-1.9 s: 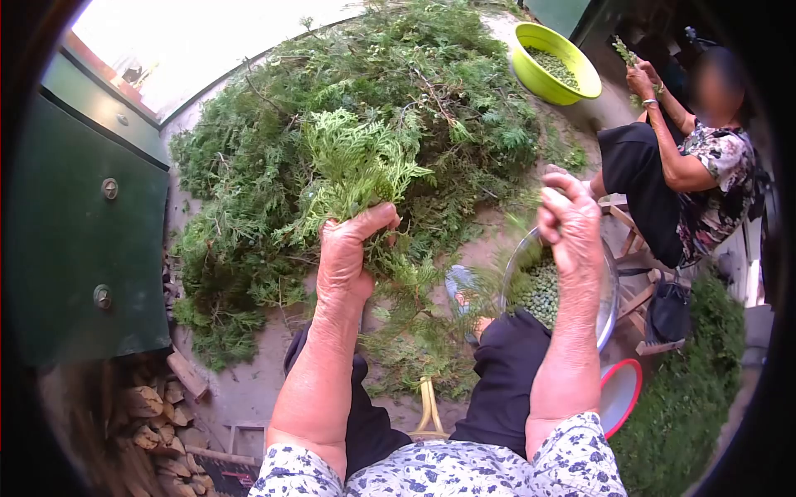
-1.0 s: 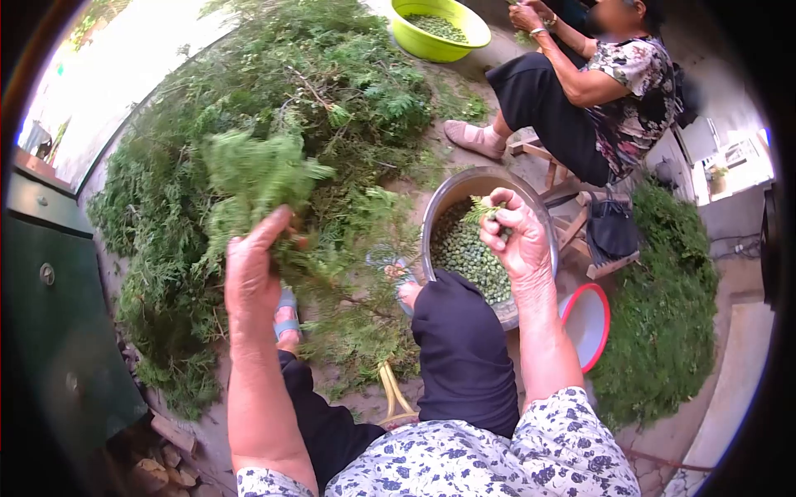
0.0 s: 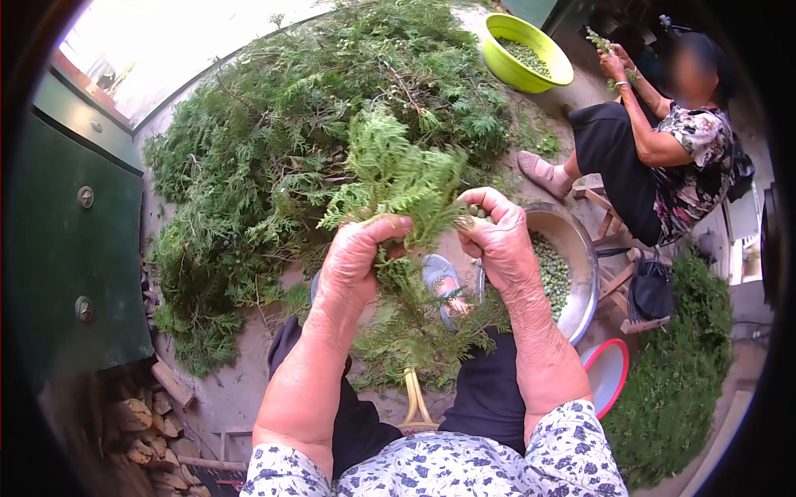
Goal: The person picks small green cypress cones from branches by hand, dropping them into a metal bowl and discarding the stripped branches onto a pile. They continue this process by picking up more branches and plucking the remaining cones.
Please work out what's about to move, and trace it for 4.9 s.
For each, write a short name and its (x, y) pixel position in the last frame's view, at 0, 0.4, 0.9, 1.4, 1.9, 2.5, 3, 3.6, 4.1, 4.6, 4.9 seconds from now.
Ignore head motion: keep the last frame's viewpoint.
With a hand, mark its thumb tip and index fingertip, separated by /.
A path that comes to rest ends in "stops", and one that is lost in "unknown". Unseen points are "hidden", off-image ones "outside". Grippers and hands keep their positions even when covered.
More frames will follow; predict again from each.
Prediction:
leafy cypress branch: (404, 230) (389, 235) (383, 233) (363, 212) (359, 196) (375, 190) (364, 199) (369, 203) (371, 190) (358, 208) (322, 216)
left hand: (404, 221)/(404, 216) (390, 199)/(397, 202) (367, 183)/(382, 188) (349, 187)/(356, 191) (350, 184)/(357, 187) (390, 206)/(389, 188) (361, 190)/(362, 184) (351, 187)/(361, 183) (389, 194)/(391, 185) (356, 188)/(362, 186) (272, 175)/(287, 189)
right hand: (458, 223)/(458, 202) (564, 261)/(561, 249) (541, 214)/(537, 204) (388, 214)/(388, 200) (371, 213)/(383, 188) (400, 194)/(390, 182) (456, 144)/(444, 142) (388, 207)/(380, 192) (397, 192)/(394, 178) (401, 188)/(391, 184) (526, 163)/(518, 146)

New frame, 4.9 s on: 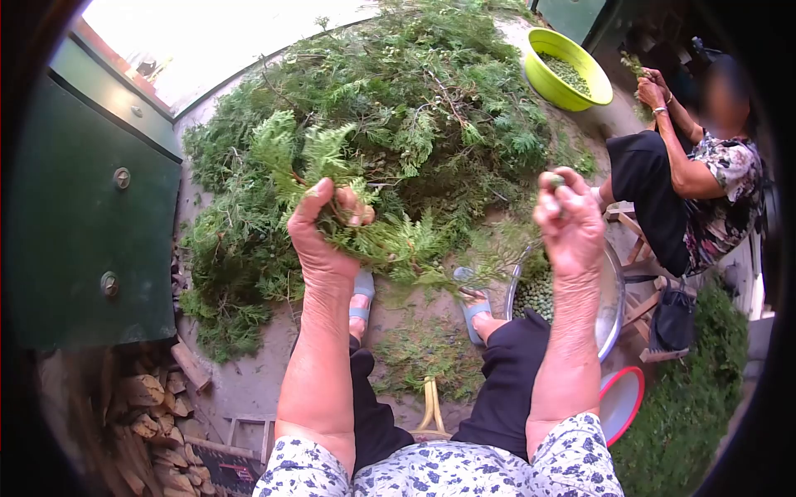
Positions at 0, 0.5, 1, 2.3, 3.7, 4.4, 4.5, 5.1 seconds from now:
leafy cypress branch: (367, 224) (328, 247) (350, 224) (413, 167) (436, 391) hidden hidden hidden
left hand: (321, 180)/(335, 194) (227, 215)/(259, 224) (228, 200)/(257, 202) (316, 165)/(330, 149) (242, 194)/(246, 185) (224, 206)/(227, 200) (215, 212)/(217, 206) (218, 214)/(220, 208)
right hand: (564, 188)/(558, 171) (594, 261)/(593, 255) (463, 284)/(452, 238) (533, 207)/(518, 227) (457, 365)/(469, 363) (449, 197)/(446, 195) (425, 222)/(422, 221) (374, 197)/(381, 192)

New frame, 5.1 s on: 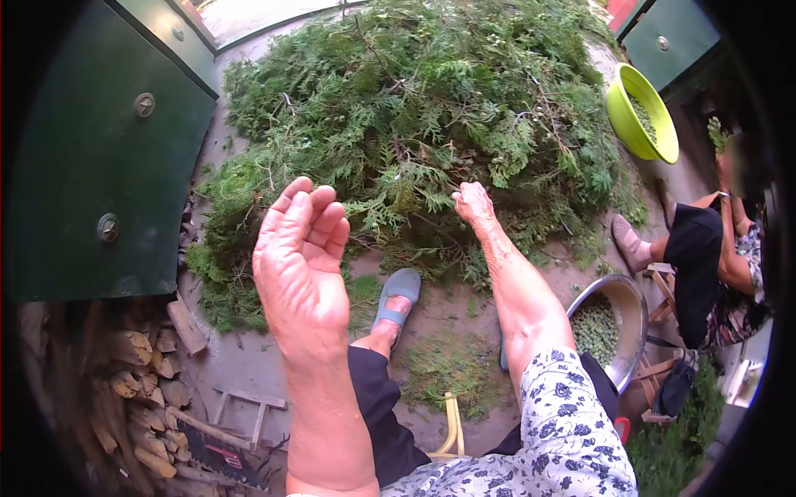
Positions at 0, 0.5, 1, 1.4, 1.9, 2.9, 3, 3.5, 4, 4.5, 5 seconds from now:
woody cypress branch with cone clusters: (442, 174) (437, 212) (480, 225) (480, 225) (478, 213) (626, 271) (637, 272) (671, 300) (678, 279) (693, 286) (711, 281)
left hand: (298, 198)/(299, 185) (295, 200)/(295, 188) (310, 197)/(313, 184) (337, 194)/(340, 182) (360, 191)/(360, 178) (558, 264)/(543, 235) (548, 280)/(547, 254) (578, 300)/(571, 298) (534, 353)/(543, 336) (502, 324)/(514, 318) (498, 324)/(499, 321)
right hand: (453, 197)/(460, 193) (484, 253)/(486, 250) (518, 302)/(518, 297) (501, 250)/(497, 241) (486, 217)/(494, 213) (612, 230)/(612, 220) (617, 233)/(615, 226) (647, 247)/(648, 234) (656, 237)/(650, 228) (682, 247)/(679, 244) (692, 250)/(691, 244)

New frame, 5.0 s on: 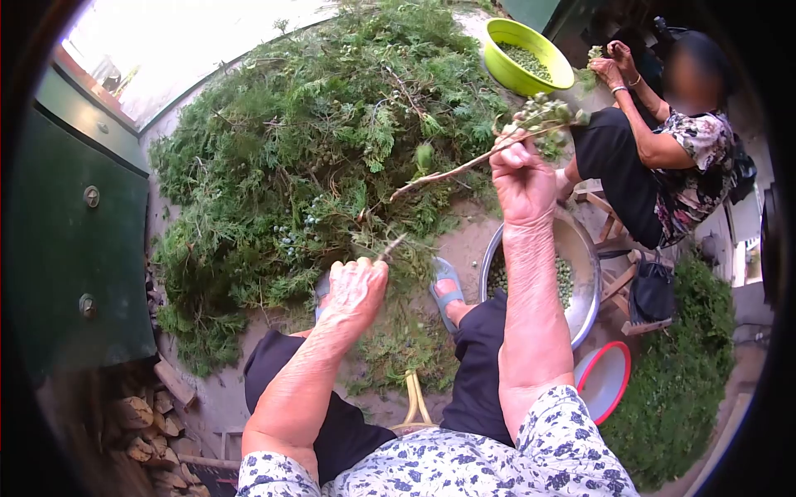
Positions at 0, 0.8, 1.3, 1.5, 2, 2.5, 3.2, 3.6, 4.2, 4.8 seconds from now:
woody cypress branch with cone clusters: (510, 137) (366, 180) (363, 186) (389, 199) (426, 214) (418, 222) (407, 223) (415, 228) (415, 220) (411, 219)
left hand: (374, 278)/(375, 276) (373, 220)/(371, 196) (359, 205)/(366, 208) (378, 218)/(379, 217) (403, 230)/(397, 229) (392, 235)/(385, 232) (383, 227)/(378, 229) (391, 229)/(387, 233) (383, 214)/(380, 225) (399, 238)/(389, 233)
right hand: (528, 133)/(523, 128) (409, 175)/(405, 173) (425, 169)/(434, 149) (427, 162)/(422, 154) (431, 173)/(431, 173) (462, 162)/(457, 154) (458, 159)/(452, 166) (419, 187)/(417, 182) (443, 182)/(432, 195) (422, 199)/(414, 195)

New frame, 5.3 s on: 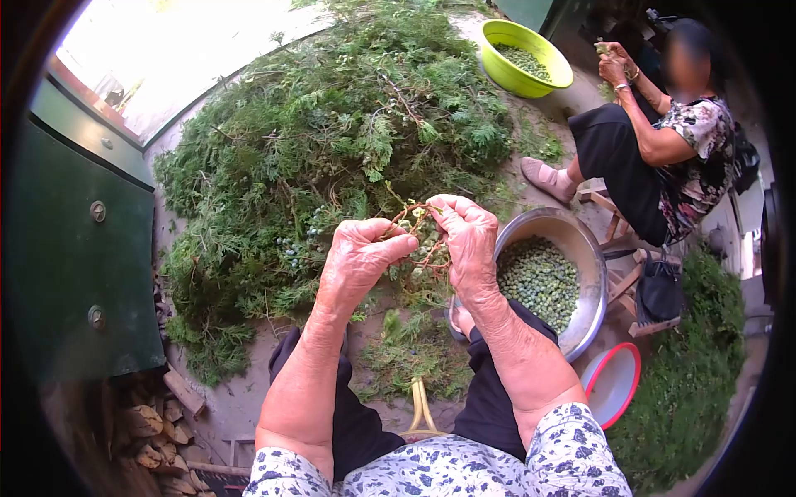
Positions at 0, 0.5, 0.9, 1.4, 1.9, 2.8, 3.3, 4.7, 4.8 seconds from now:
woody cypress branch with cone clusters: (417, 234) (448, 274) (520, 381) (478, 441) (464, 418) (247, 464) outside (427, 397) (432, 403)
left hand: (415, 243)/(411, 241) (436, 276)/(435, 268) (504, 381)/(504, 377) (458, 435)/(461, 427) (453, 419)/(449, 415) (217, 444)/(242, 461) unknown
right hand: (434, 202)/(431, 198) (587, 263)/(594, 244) (611, 304)/(608, 288) (523, 425)/(467, 394) (458, 382)/(449, 377) (579, 300)/(575, 293) (586, 286)/(584, 282) (442, 410)/(433, 395) (444, 422)/(435, 407)

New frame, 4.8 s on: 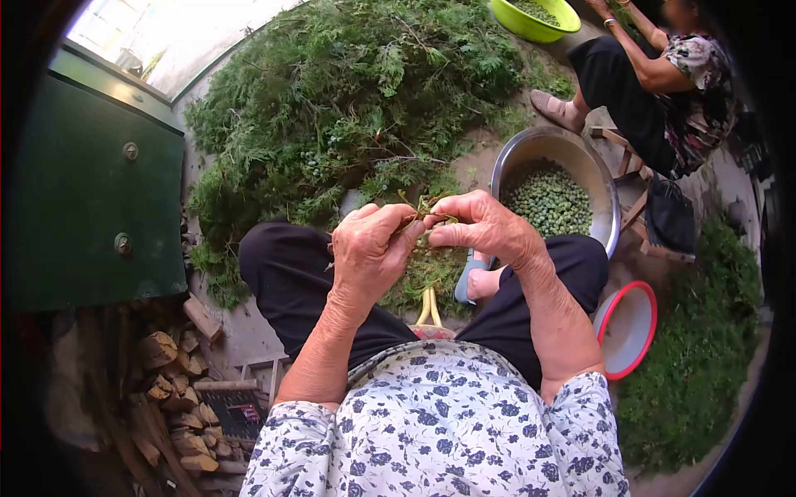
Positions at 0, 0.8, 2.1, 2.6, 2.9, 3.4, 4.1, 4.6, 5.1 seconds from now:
woody cypress branch with cone clusters: (419, 215) (457, 234) (461, 226) (458, 233) (454, 232) (449, 223) (446, 223) (428, 211) (440, 220)
left hand: (417, 225)/(409, 215) (454, 252)/(440, 241) (463, 240)/(460, 239) (446, 234)/(447, 235) (444, 233)/(444, 232) (434, 224)/(430, 227) (440, 226)/(434, 228) (430, 214)/(428, 220) (442, 230)/(440, 225)
right hand: (431, 235)/(425, 231) (464, 200)/(464, 210) (484, 207)/(486, 199) (479, 216)/(456, 212) (469, 221)/(460, 218) (472, 237)/(468, 198) (459, 241)/(458, 220) (495, 208)/(489, 207) (456, 237)/(456, 221)

